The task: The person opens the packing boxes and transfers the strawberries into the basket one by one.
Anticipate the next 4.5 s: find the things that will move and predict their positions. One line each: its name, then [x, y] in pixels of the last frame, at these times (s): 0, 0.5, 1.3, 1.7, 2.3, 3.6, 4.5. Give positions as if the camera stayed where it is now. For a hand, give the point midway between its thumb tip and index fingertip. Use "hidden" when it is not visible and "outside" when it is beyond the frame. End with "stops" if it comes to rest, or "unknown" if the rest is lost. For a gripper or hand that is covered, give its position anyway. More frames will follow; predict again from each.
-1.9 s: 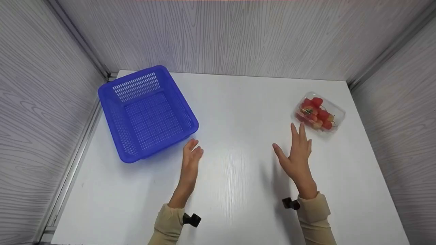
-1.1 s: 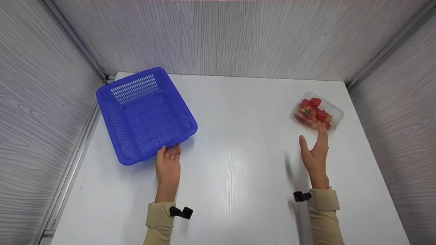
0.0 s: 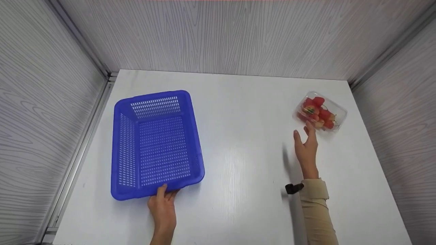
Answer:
clear plastic clamshell fruit box: [322, 113] [322, 113] [306, 90] [291, 94] [264, 105] [237, 124] [233, 127]
right hand: [298, 123] [304, 105] [298, 96] [284, 102] [262, 115] [239, 134] [236, 138]

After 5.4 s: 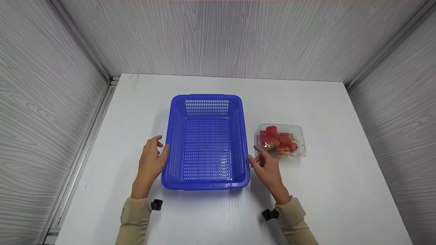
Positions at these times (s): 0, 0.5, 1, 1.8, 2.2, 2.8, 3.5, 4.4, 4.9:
left hand: [163, 138] [166, 135] [272, 156] [265, 155] [264, 151] [265, 151] [265, 152] [267, 154] [269, 158]
right hand: [248, 148] [248, 150] [270, 138] [278, 143] [268, 149] [264, 150] [265, 151] [273, 128] [269, 95]

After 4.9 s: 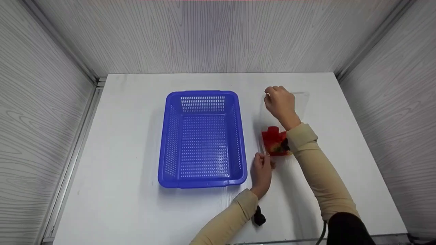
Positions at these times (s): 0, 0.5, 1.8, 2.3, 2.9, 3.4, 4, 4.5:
left hand: [267, 153] [266, 155] [232, 182] [166, 133] [162, 136] [162, 136] [159, 128] [159, 130]
right hand: [265, 90] [255, 99] [274, 101] [243, 126] [238, 134] [238, 134] [244, 135] [275, 136]

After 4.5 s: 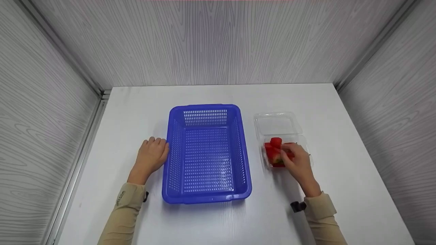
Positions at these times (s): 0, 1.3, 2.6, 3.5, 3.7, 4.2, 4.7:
strawberry with pale shoulder and green cap: [277, 157] [276, 148] [215, 118] [195, 137] stops
right hand: [277, 146] [273, 144] [212, 116] [193, 134] [192, 134] [194, 132] [197, 133]

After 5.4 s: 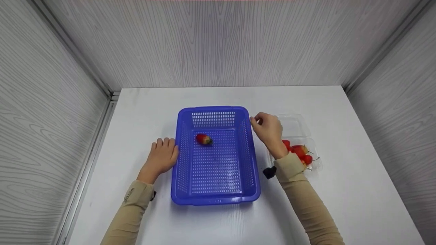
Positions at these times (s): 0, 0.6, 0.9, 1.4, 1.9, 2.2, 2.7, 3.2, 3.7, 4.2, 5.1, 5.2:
small red strawberry: [285, 144] [285, 144] [285, 144] [284, 145] [284, 146] [283, 145] [284, 145] [286, 142] [277, 136] [251, 124] [223, 129] [222, 131]
right hand: [250, 117] [280, 130] [283, 140] [282, 143] [281, 142] [280, 140] [279, 141] [282, 139] [273, 133] [247, 122] [220, 128] [219, 130]

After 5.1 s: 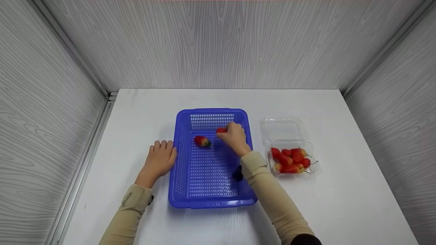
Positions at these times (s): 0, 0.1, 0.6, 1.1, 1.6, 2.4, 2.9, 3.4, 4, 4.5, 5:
small red strawberry: [222, 131] [220, 133] [217, 139] [216, 140] [217, 139] [217, 134] stops
right hand: [219, 130] [217, 132] [213, 137] [213, 138] [214, 136] [231, 116] [270, 119] [283, 142] [283, 155] stops

